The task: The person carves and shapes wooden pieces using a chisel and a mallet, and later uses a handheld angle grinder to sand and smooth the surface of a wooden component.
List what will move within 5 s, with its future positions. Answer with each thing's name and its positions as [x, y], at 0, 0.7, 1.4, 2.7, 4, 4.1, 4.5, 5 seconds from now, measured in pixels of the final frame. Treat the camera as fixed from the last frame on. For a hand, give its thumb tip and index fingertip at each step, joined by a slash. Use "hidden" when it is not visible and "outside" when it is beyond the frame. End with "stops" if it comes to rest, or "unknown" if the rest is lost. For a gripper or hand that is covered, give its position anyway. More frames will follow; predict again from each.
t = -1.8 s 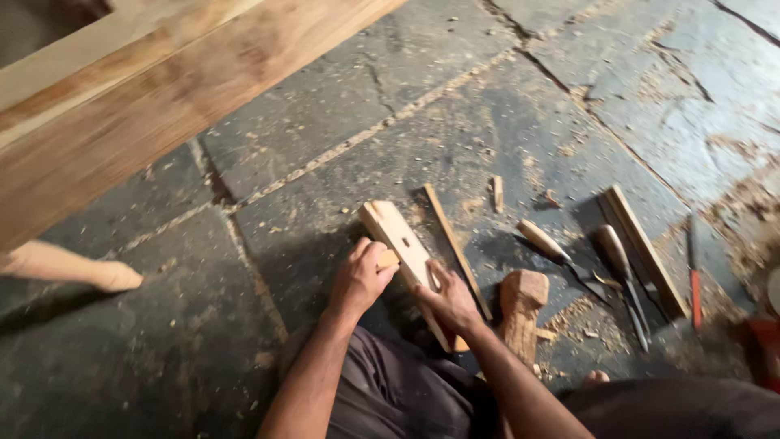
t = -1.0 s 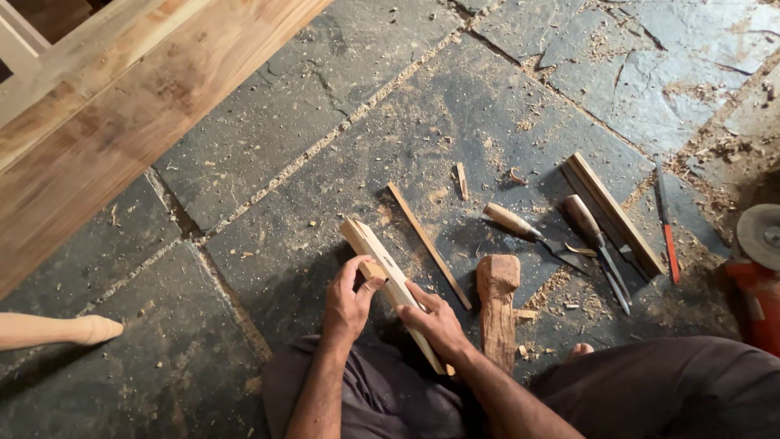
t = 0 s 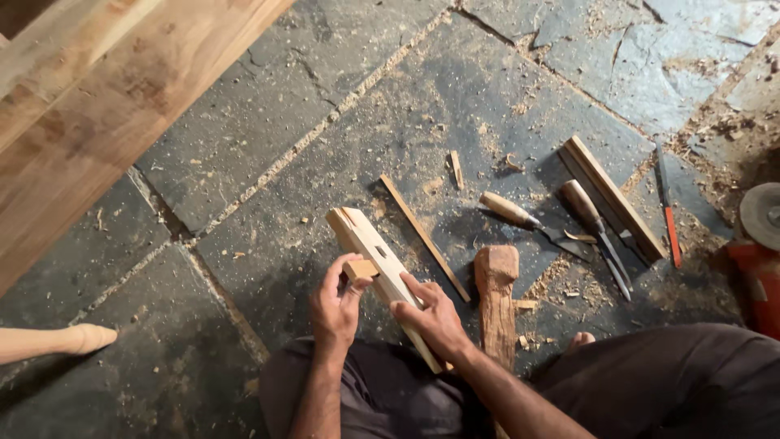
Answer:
pale wooden plank with square mortise: [390, 282] [399, 281] [400, 285] [425, 250] [397, 260] stops
small tapered wooden wedge: [361, 270] [362, 284] [370, 292] [395, 302] [239, 290] [246, 287] [301, 277] [431, 275]
rough wooden mallet: [496, 298] [496, 298] [496, 298] [496, 298] [503, 295] [499, 301] [505, 250] [505, 248]
left hand: [371, 275]/[354, 252] [380, 287]/[366, 264] [378, 291]/[364, 266] [381, 302]/[351, 278] [287, 280]/[279, 251] [289, 280]/[281, 249] [328, 269]/[317, 253] [442, 293]/[429, 279]
right hand: [398, 307]/[405, 275] [410, 314]/[420, 278] [412, 318]/[418, 282] [439, 281]/[435, 260] [481, 322]/[495, 261] [479, 334]/[511, 278] [499, 275]/[507, 230] [450, 266]/[432, 265]

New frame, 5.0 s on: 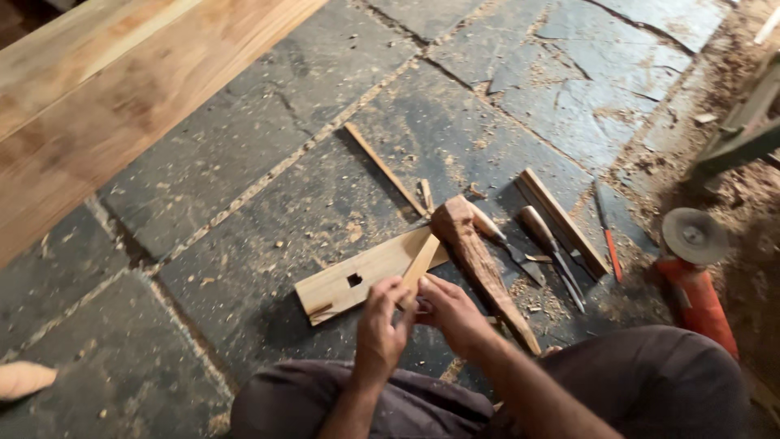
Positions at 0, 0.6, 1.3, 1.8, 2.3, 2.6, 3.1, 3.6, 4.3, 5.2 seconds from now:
small tapered wooden wedge: [418, 268] [393, 266] [383, 265] [351, 286] [351, 286] [351, 286] [351, 286] [351, 286] [351, 286] [356, 267]
orange angle grinder: [696, 287] [696, 287] [696, 287] [638, 281] [742, 340] [718, 332] [569, 316] [541, 327] [530, 323] [467, 304]
left hand: [415, 303]/[403, 290] [363, 277]/[364, 272] [337, 283]/[332, 283] [337, 333]/[336, 334] [578, 407]/[559, 362] outside/[662, 361] [545, 416]/[509, 366] outside/[531, 389] [502, 428]/[504, 368] [341, 275]/[336, 273]
right hand: [422, 278]/[404, 280] [460, 280]/[460, 265] [661, 310]/[664, 297] [623, 299]/[652, 288] [540, 280]/[552, 264] [592, 313]/[557, 279] [566, 335]/[547, 294] [551, 305]/[521, 298] [537, 302]/[514, 301] [445, 312]/[455, 294]

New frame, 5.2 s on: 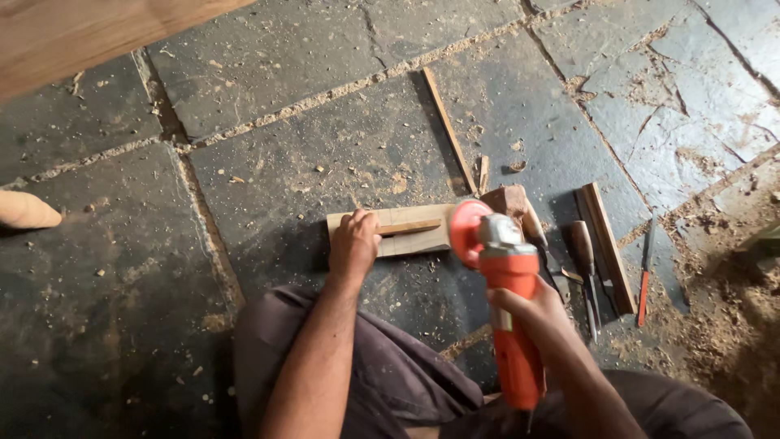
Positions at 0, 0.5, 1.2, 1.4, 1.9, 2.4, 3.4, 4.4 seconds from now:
small tapered wooden wedge: [406, 227] [390, 232] [405, 231] [404, 231] [400, 231] [401, 229] [390, 236] [411, 231]
orange angle grinder: [509, 296] [468, 285] [504, 287] [488, 287] [481, 292] [493, 293] [466, 289] [525, 296]
right hand: [495, 297]/[501, 283] [443, 294]/[472, 273] [482, 288]/[505, 273] [466, 292]/[492, 274] [458, 298]/[483, 278] [471, 297]/[492, 279] [444, 300]/[473, 276] [505, 297]/[526, 280]

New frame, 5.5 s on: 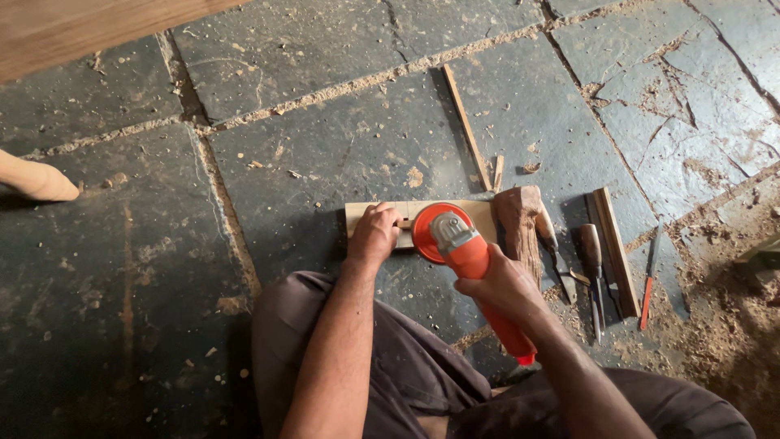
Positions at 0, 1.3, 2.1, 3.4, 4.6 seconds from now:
small tapered wooden wedge: [403, 223] [422, 219] [417, 231] [393, 208] [400, 208]
orange angle grinder: [478, 276] [512, 284] [577, 292] [469, 269] [475, 267]
left hand: [394, 230]/[398, 223] [394, 228]/[396, 221] [422, 193]/[427, 180] [386, 219]/[384, 208] [388, 221]/[383, 211]
right hand: [459, 288]/[479, 256] [492, 287]/[510, 264] [573, 285]/[569, 275] [448, 271]/[463, 250] [458, 274]/[472, 252]

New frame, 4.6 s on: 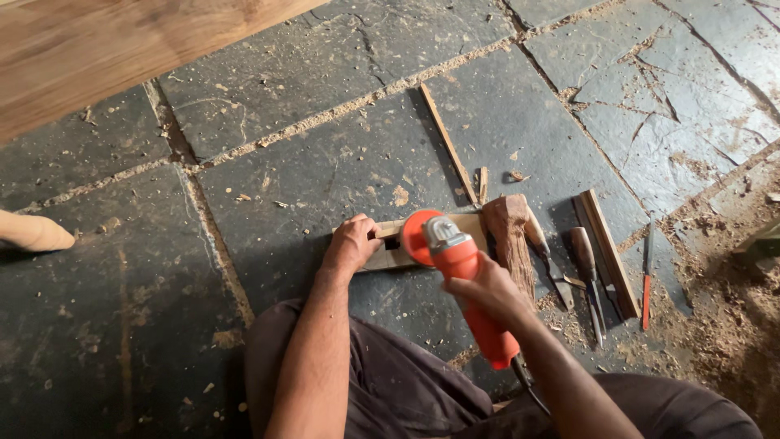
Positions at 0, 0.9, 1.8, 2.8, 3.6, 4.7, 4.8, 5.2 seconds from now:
orange angle grinder: [466, 280] [451, 285] [469, 288] [492, 279] [475, 277] [511, 293] [518, 301] [516, 299]
left hand: [379, 242]/[374, 233] [361, 243]/[357, 236] [363, 239]/[359, 233] [363, 242]/[360, 238] [361, 241]/[359, 236] stops
right hand: [449, 289]/[463, 265] [434, 290]/[448, 267] [450, 292]/[466, 271] [475, 280]/[485, 264] [457, 277]/[465, 260] [496, 294]/[500, 276] [503, 296]/[506, 282] [502, 295]/[505, 284]

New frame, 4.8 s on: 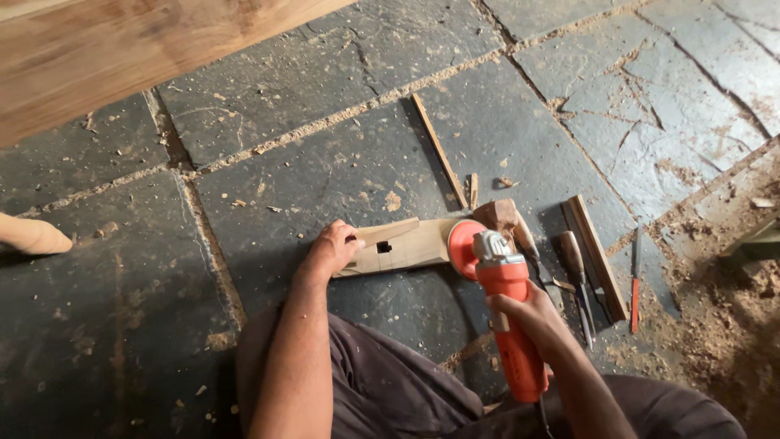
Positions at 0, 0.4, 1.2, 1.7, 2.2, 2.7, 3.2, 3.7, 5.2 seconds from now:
orange angle grinder: [509, 305] [507, 303] [470, 290] [463, 288] [465, 288] [483, 287] [449, 291] [478, 291] [479, 288]
right hand: [494, 300]/[498, 286] [493, 299]/[497, 288] [451, 292]/[466, 276] [444, 291]/[461, 273] [446, 291]/[460, 273] [468, 285]/[475, 275] [433, 297]/[447, 275] [460, 292]/[472, 278] [460, 292]/[471, 274]

